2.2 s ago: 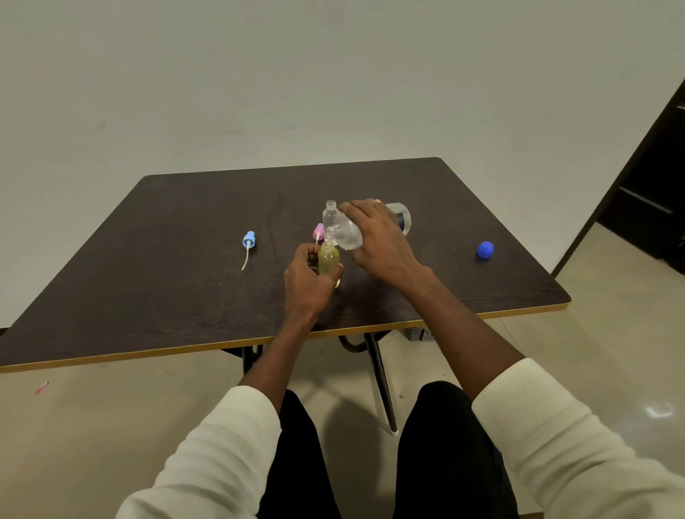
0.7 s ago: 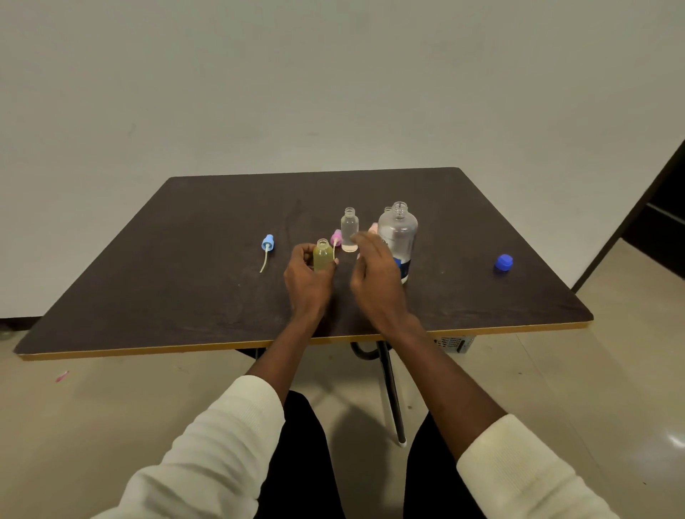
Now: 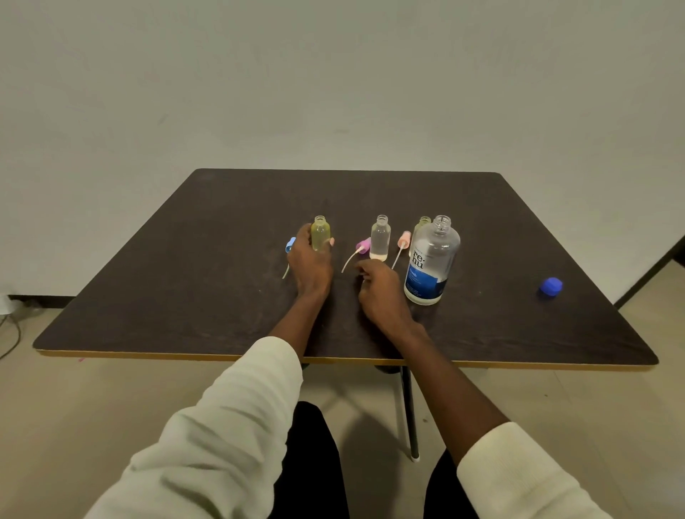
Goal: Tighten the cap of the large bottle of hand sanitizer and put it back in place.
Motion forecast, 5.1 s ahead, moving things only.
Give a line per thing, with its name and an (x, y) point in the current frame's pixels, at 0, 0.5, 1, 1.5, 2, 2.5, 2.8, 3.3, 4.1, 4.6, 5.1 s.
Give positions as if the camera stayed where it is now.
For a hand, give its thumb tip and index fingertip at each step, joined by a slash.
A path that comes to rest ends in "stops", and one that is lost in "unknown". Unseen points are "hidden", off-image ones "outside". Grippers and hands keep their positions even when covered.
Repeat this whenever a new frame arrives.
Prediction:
large clear bottle with blue label: (431, 262) (431, 262) (431, 262) (479, 263) stops
dark blue screw cap: (550, 287) (550, 287) (550, 287) (537, 256) (520, 218) (491, 224) (494, 219) stops
left hand: (327, 237)/(324, 231) (334, 238)/(322, 237) (443, 288)/(399, 253) (492, 284)/(459, 256) (496, 285)/(467, 252) (492, 286)/(462, 249) (492, 286)/(462, 252) (493, 285)/(459, 250) stops
right hand: (367, 280)/(356, 265) (368, 280)/(359, 267) (479, 280)/(476, 284) (537, 293)/(538, 278) (521, 223)/(523, 205) (498, 226)/(487, 205) (485, 227)/(491, 213) (489, 230)/(489, 212) (479, 223)/(499, 206) (482, 225)/(498, 208) (479, 225)/(501, 214)

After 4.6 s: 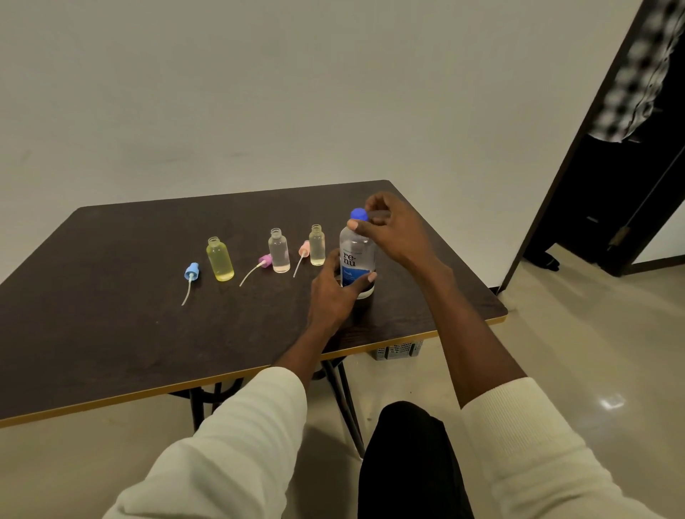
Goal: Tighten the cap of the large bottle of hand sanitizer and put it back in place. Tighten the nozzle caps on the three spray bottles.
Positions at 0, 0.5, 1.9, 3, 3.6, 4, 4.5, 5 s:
large clear bottle with blue label: (358, 257) (358, 257) (357, 257) (357, 258) (357, 257) (360, 258) (437, 247) (441, 248)
dark blue screw cap: (360, 215) (360, 215) (358, 215) (361, 216) (360, 217) (362, 217) (443, 208) (452, 209)
left hand: (374, 273)/(344, 248) (373, 272)/(344, 247) (373, 273)/(345, 250) (374, 274)/(346, 251) (372, 277)/(346, 250) (341, 279)/(337, 262) (360, 283)/(359, 279) (357, 283)/(359, 278)
right hand: (351, 223)/(364, 207) (350, 223)/(368, 211) (348, 225)/(367, 217) (351, 222)/(368, 217) (366, 226)/(379, 218) (348, 282)/(364, 256) (419, 264)/(443, 249) (424, 261)/(468, 249)

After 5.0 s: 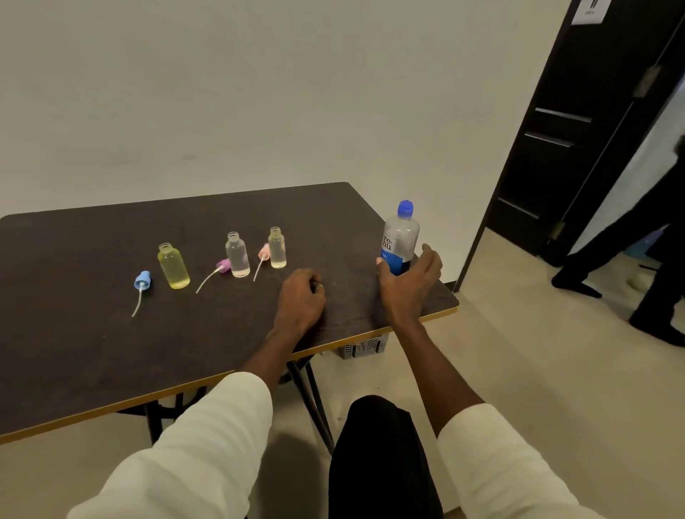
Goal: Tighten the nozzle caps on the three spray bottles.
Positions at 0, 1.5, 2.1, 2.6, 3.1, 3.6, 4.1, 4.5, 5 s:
small pale-tinted clear bottle: (277, 248) (264, 275) (264, 275) (264, 274) (264, 274) (262, 275) (246, 280) (235, 285) (236, 285)
peach pink spray nozzle: (264, 253) (264, 253) (260, 251) (268, 248) (275, 200) (255, 221) (241, 250) (227, 258) (228, 258)
left hand: (319, 284)/(320, 278) (274, 276)/(261, 262) (273, 277)/(262, 266) (273, 276)/(261, 265) (271, 274)/(261, 264) (269, 276)/(260, 262) (255, 278)/(250, 272) (244, 281)/(233, 264) (246, 281)/(230, 265)
right hand: (382, 259)/(421, 246) (273, 291)/(264, 275) (264, 255)/(260, 263) (267, 247)/(277, 247) (274, 205)/(273, 196) (258, 223)/(252, 221) (246, 258)/(239, 245) (229, 268)/(227, 258) (231, 262)/(229, 247)

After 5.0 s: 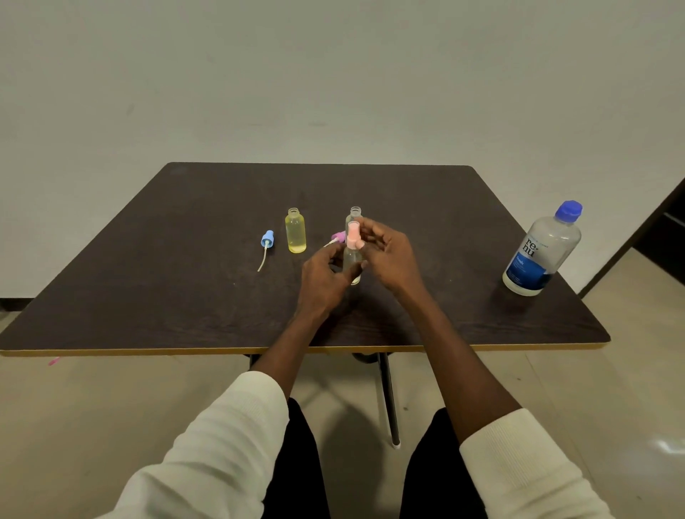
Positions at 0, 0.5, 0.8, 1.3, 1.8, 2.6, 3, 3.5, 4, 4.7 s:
right hand: (356, 239)/(355, 223) (344, 251)/(358, 234) (354, 248)/(351, 234) (349, 250)/(356, 242) (352, 246)/(356, 233) (351, 241)/(349, 231) (350, 242)/(350, 235) (339, 250)/(355, 240) (341, 247)/(349, 232) (348, 247)/(347, 237)

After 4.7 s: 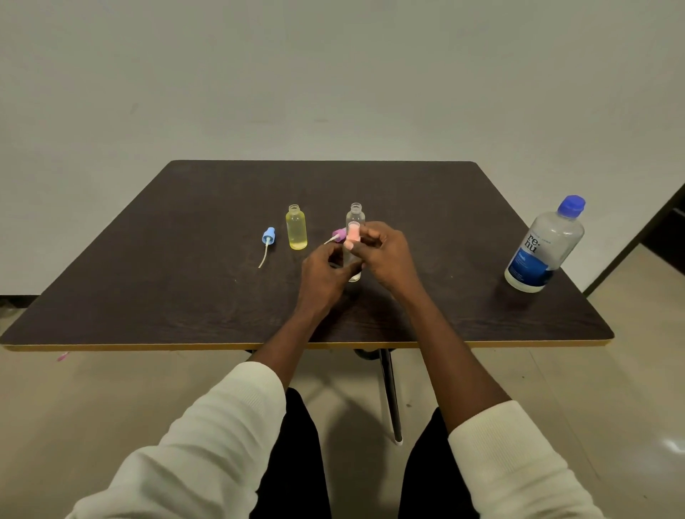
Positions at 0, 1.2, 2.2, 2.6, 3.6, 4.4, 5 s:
small clear bottle: (355, 216) (355, 216) (337, 244) stops
small pale-tinted clear bottle: (352, 262) (413, 244) stops
purple spray nozzle: (339, 234) (339, 234) (353, 223) (358, 219) (349, 182) (337, 217) (337, 220)
peach pink spray nozzle: (353, 233) (419, 219) stops
left hand: (362, 261)/(352, 249) (360, 238)/(340, 225) (348, 252)/(332, 245) (346, 252)/(332, 248) (348, 249)/(330, 243) (348, 251)/(332, 247) (349, 251)/(336, 250)
right hand: (348, 242)/(347, 232) (401, 224)/(417, 201) (342, 237)/(338, 223) (352, 221)/(345, 228) (345, 192)/(350, 167) (339, 222)/(337, 199) (332, 225)/(338, 205)

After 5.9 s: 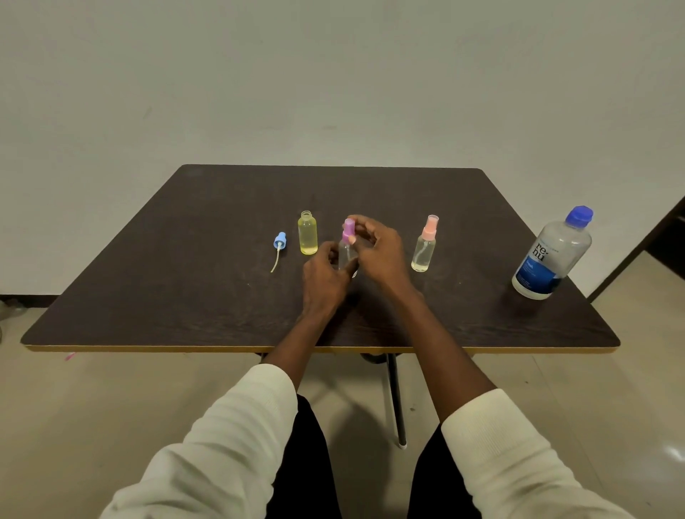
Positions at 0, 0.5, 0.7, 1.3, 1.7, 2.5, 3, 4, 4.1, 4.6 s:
small yellow bottle: (307, 233) (307, 233) (307, 233) (307, 233) (307, 233) (307, 233) (306, 233) (309, 247) stops
small clear bottle: (347, 256) (347, 254) (347, 254) (349, 255) (357, 251) (380, 243) stops
light blue spray nozzle: (280, 241) (280, 241) (280, 241) (280, 241) (280, 241) (280, 241) (281, 241) (278, 175) (282, 177) (308, 212)
purple spray nozzle: (349, 229) (349, 228) (349, 229) (351, 228) (359, 226) (384, 216) stops
left hand: (360, 259)/(347, 254) (359, 257)/(348, 251) (360, 257)/(347, 249) (359, 261)/(349, 253) (368, 261)/(356, 248) (333, 244)/(334, 240) (282, 233)/(273, 247) (279, 180)/(288, 179) (283, 183)/(291, 182) (308, 218)/(311, 213)
right hand: (346, 228)/(350, 219) (346, 230)/(348, 223) (346, 231)/(346, 219) (351, 237)/(358, 218) (399, 269)/(391, 265) (390, 265)/(384, 259) (294, 253)/(313, 247) (301, 256)/(303, 249) stops

